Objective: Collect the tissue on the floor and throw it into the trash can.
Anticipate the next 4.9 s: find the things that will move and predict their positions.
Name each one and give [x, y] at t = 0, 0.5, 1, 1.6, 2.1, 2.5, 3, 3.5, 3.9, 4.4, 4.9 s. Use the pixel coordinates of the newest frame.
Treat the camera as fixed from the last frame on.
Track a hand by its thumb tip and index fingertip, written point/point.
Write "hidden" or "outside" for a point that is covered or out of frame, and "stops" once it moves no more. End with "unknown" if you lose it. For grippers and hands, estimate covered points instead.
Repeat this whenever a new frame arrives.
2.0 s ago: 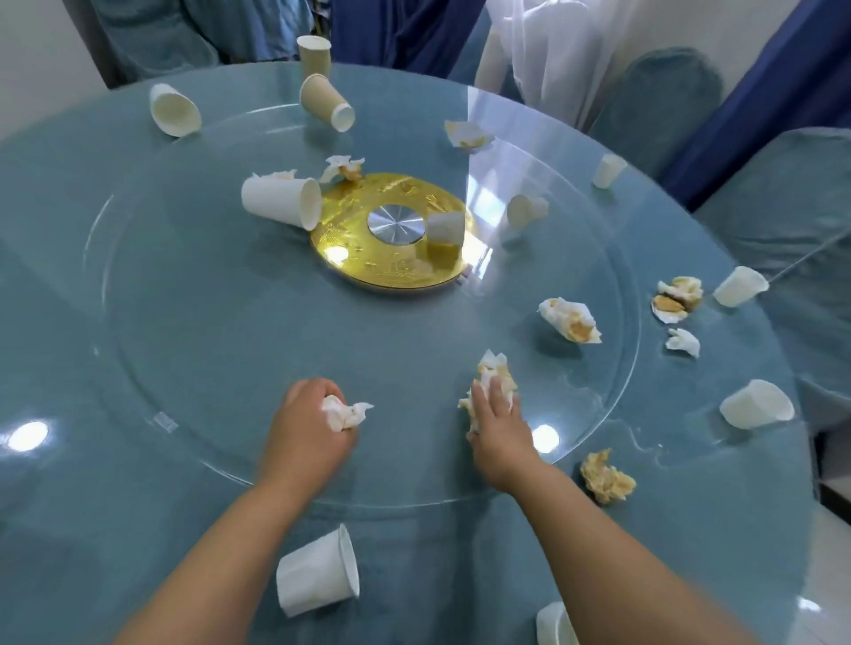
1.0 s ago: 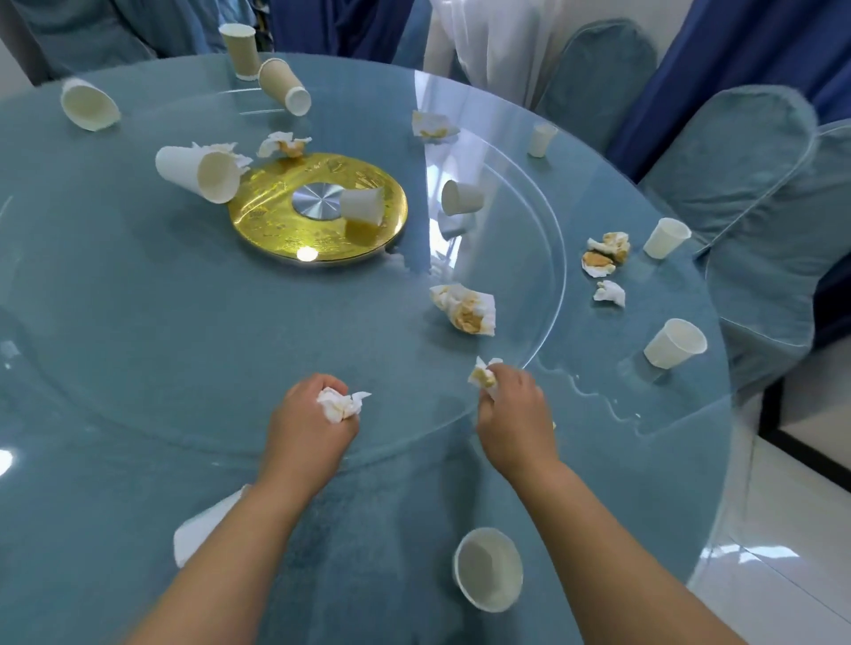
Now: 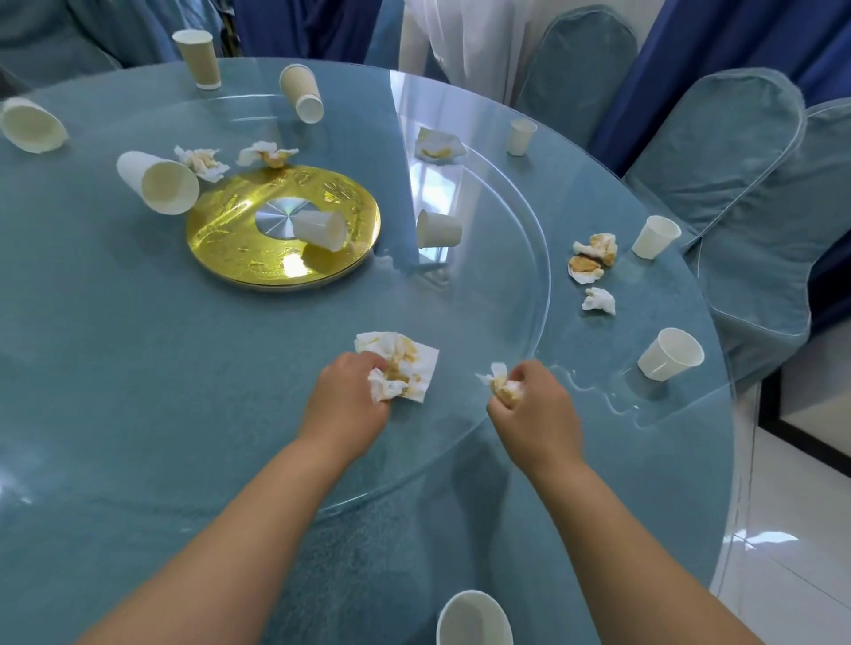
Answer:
stained crumpled tissue: [501, 384] [449, 396] [406, 424] [416, 425] [394, 450] [350, 478] [448, 375] hidden hidden hidden hidden
yellow-brown crumpled tissue: hidden hidden hidden hidden hidden hidden [449, 415] [459, 388] [419, 422] [398, 379] [395, 363]
orange-stained white tissue: [403, 363] [386, 370] [338, 410] [259, 453] [231, 473] [238, 465] [269, 431] [295, 391] [295, 403] [255, 378] [250, 309]
flat stained tissue: [439, 146] [439, 146] [439, 146] [439, 146] [439, 146] [439, 146] [439, 146] [432, 311] [384, 339] [344, 311] [345, 264]
glass turntable with gold hub: [285, 218] [283, 213] [273, 214] [247, 222] [266, 224] [277, 221] [287, 217] stops
left hand: [379, 393]/[386, 365] [390, 402]/[386, 347] [344, 414]/[330, 409] [285, 447]/[279, 422] [261, 465]/[273, 447] [264, 461]/[272, 442] [286, 434]/[296, 421] [305, 405]/[313, 390] [314, 414]/[316, 400] [269, 389]/[286, 373] [265, 325]/[274, 319]
right hand: [499, 394]/[507, 382] [454, 400]/[459, 393] [407, 425]/[404, 416] [415, 428]/[417, 419] [390, 464]/[394, 442] [358, 477]/[345, 460] [450, 387]/[450, 365] [453, 361]/[445, 312] [407, 389]/[412, 368] [379, 340]/[384, 318] [392, 335]/[384, 319]

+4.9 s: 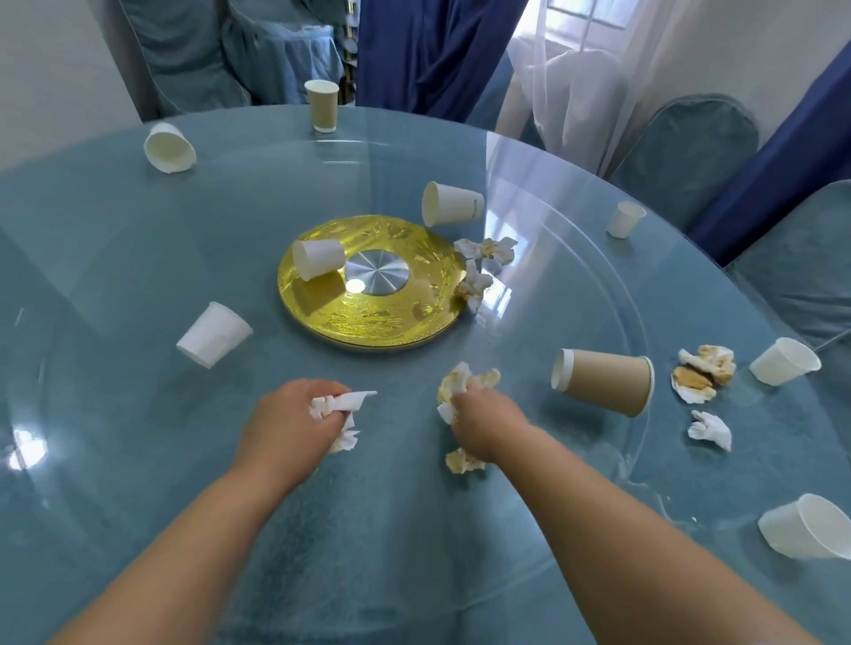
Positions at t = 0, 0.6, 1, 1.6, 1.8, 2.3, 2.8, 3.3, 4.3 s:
yellow-brown crumpled tissue: [464, 461] [411, 445] [502, 356] [471, 387] [465, 409] [487, 506] outside outside hidden
orange-stained white tissue: [340, 408] [295, 390] [384, 335] [389, 383] [380, 388] [384, 475] outside outside outside
flat stained tissue: [463, 386] [370, 387] [486, 288] [476, 280] [489, 316] [601, 631] hidden hidden hidden
small stained tissue: [472, 285] [472, 285] [472, 285] [419, 321] [410, 328] [429, 516] hidden hidden hidden
small stained tissue: [487, 250] [487, 250] [472, 278] [457, 301] [454, 331] [530, 489] hidden hidden hidden
left hand: [343, 407]/[355, 405] [294, 383]/[316, 365] [397, 338]/[389, 326] [403, 358]/[417, 334] [397, 353]/[394, 348] [422, 418]/[408, 409] outside outside unknown
right hand: [469, 430]/[460, 406] [399, 396]/[399, 394] [505, 315]/[497, 299] [476, 356]/[458, 328] [470, 374]/[459, 358] [507, 455]/[501, 417] outside unknown

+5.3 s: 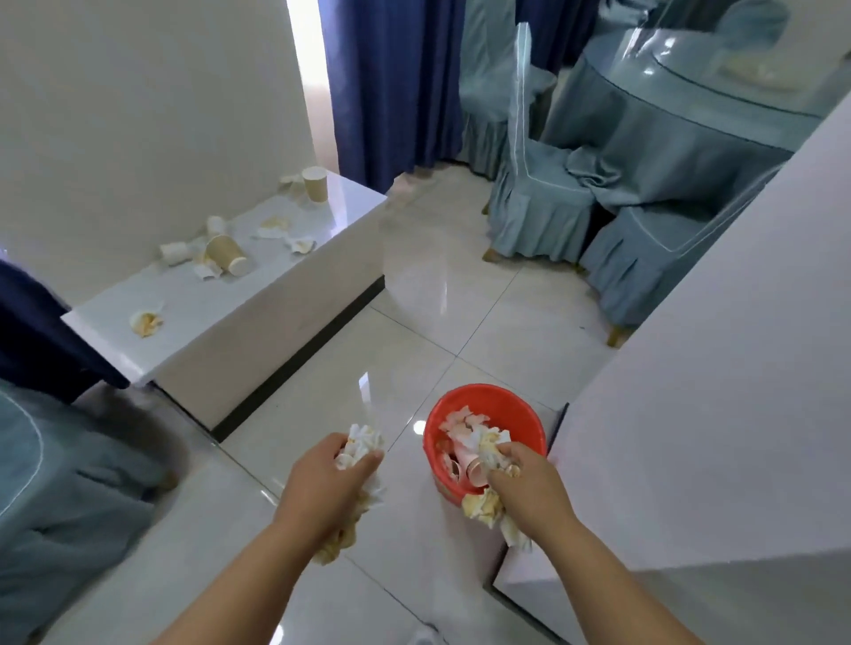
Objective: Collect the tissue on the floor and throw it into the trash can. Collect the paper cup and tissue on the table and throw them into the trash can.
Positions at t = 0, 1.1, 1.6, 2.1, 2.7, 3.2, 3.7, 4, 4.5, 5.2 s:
flat stained tissue: [505, 465] [519, 409] hidden hidden hidden hidden hidden hidden hidden hidden
left hand: [376, 445]/[366, 458] [485, 373]/[477, 385] [482, 367]/[479, 375] [511, 366]/[509, 369] outside unknown
right hand: [489, 467]/[489, 442] [506, 410]/[517, 412] [517, 400]/[515, 398] [530, 407]/[528, 401] outside unknown

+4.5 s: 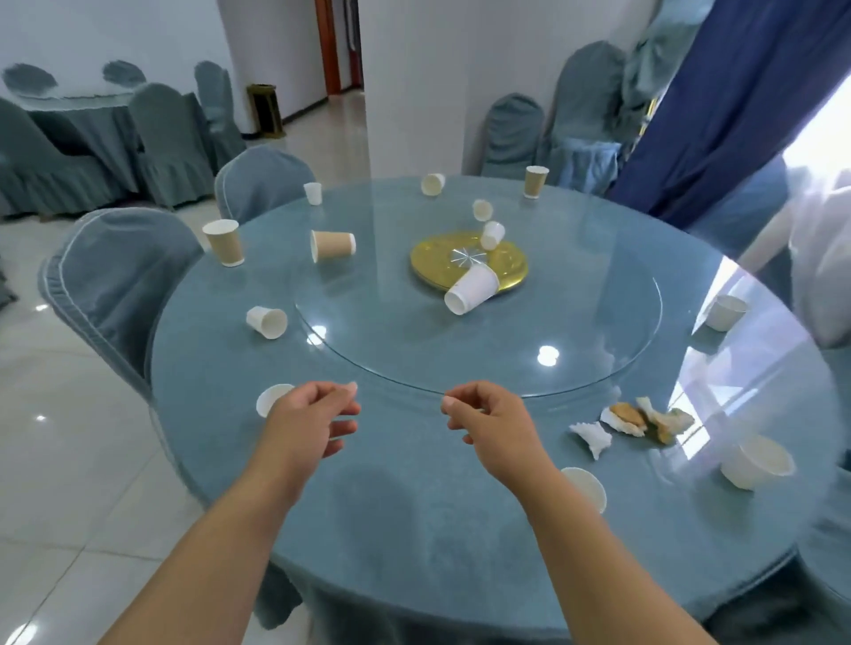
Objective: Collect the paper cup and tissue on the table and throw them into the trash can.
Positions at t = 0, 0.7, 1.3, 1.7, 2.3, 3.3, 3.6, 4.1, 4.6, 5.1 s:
small white paper cup: [757, 461] [757, 461] [751, 459] [729, 461] [701, 472] [777, 362] [758, 317] [695, 285] [657, 288] [663, 304]
small white paper cup: [584, 491] [584, 491] [584, 491] [584, 491] [577, 495] [769, 361] [768, 323] [703, 289] [665, 291] [672, 304]
small white paper cup: [725, 313] [725, 313] [725, 313] [725, 313] [725, 313] [725, 313] [725, 313] [722, 310] [698, 287] [671, 294]
left hand: [351, 382]/[350, 395] [543, 345]/[541, 351] [646, 383]/[644, 386] [641, 409]/[614, 403] [600, 535]/[570, 469] [811, 384]/[779, 344] [795, 334]/[765, 294] [726, 294]/[694, 260] [687, 299]/[657, 266] [700, 312]/[669, 274]
right hand: [444, 401]/[445, 404] [620, 389]/[619, 387] [741, 458]/[772, 417] [725, 455]/[737, 429] [696, 462]/[717, 440] [804, 363]/[789, 330] [808, 315]/[801, 311] [725, 309]/[738, 286] [712, 263]/[708, 272] [702, 279]/[679, 265]

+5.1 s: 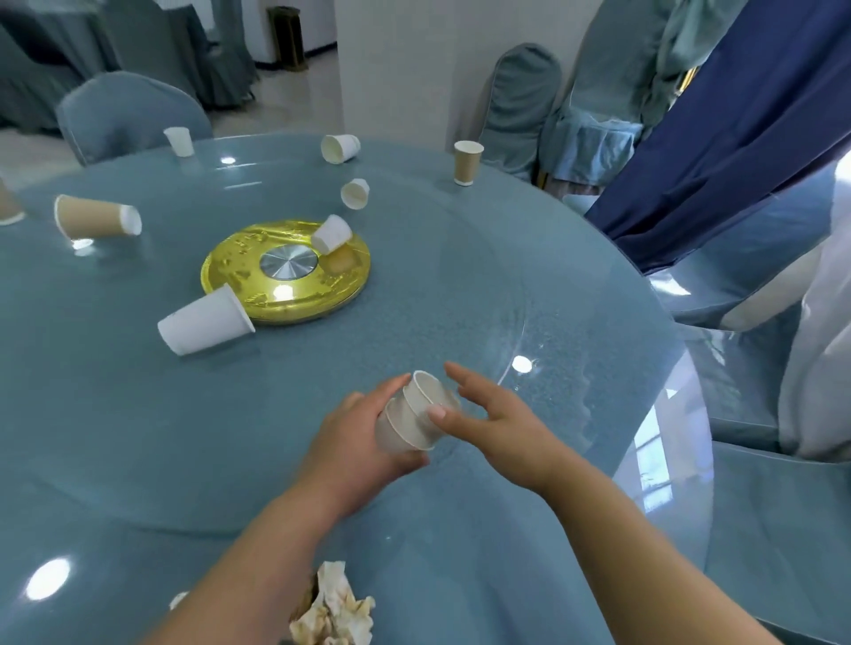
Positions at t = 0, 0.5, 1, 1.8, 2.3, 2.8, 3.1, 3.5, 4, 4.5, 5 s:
small white paper cup: [406, 419] [206, 432] [31, 426] [44, 421] [54, 421] [67, 430] [57, 434] [60, 427] [98, 387] [160, 332] [182, 328]
small white paper cup: [391, 432] [195, 453] [22, 450] [36, 446] [47, 447] [60, 455] [50, 458] [54, 451] [90, 410] [153, 351] [174, 343]
small white paper cup: [425, 404] [233, 410] [71, 405] [83, 402] [89, 402] [100, 410] [90, 413] [92, 407] [127, 371] [184, 324] [204, 322]
small white paper cup: [355, 194] [355, 194] [355, 194] [355, 194] [355, 194] [355, 194] [355, 194] [355, 194] [355, 194] [355, 194] [412, 304]
left hand: [430, 459]/[413, 374] [225, 469]/[202, 389] [46, 464]/[32, 386] [65, 454]/[39, 385] [67, 451]/[49, 387] [80, 461]/[62, 395] [74, 463]/[51, 400] [78, 455]/[55, 395] [113, 413]/[94, 356] [180, 358]/[152, 306] [201, 354]/[177, 303]
right hand: [430, 408]/[442, 360] [295, 397]/[310, 389] [234, 454]/[287, 427] [201, 477]/[233, 443] [273, 456]/[315, 414] [226, 492]/[246, 450] [214, 478]/[248, 435] [245, 464]/[280, 427] [262, 419]/[291, 394] [352, 330]/[372, 294] [381, 318]/[394, 263]

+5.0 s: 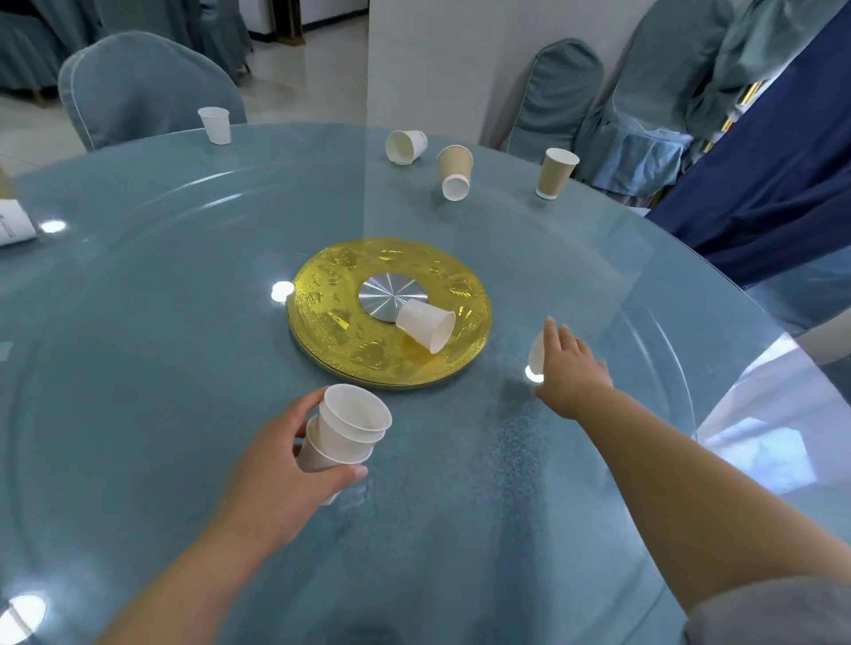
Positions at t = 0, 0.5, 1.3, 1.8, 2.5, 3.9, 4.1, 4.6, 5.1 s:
small white paper cup: [344, 436] [327, 470] [292, 438] [282, 430] [250, 585] outside outside hidden outside
small white paper cup: [328, 456] [307, 489] [271, 453] [262, 445] [226, 609] outside outside hidden hidden
small white paper cup: [355, 414] [343, 448] [306, 424] [296, 415] [270, 565] outside outside hidden outside
small white paper cup: [539, 354] [409, 455] [227, 416] [240, 390] hidden hidden hidden hidden hidden
small white paper cup: [425, 324] [425, 324] [403, 324] [409, 329] [261, 585] hidden hidden hidden hidden
left hand: [368, 472]/[340, 400] [360, 513]/[328, 428] [315, 478]/[294, 391] [303, 468]/[281, 385] outside/[255, 504] outside outside unknown
right hand: [540, 387]/[555, 316] [450, 393]/[476, 364] [402, 346]/[440, 309] [410, 345]/[439, 317] [301, 532]/[300, 462] outside outside unknown

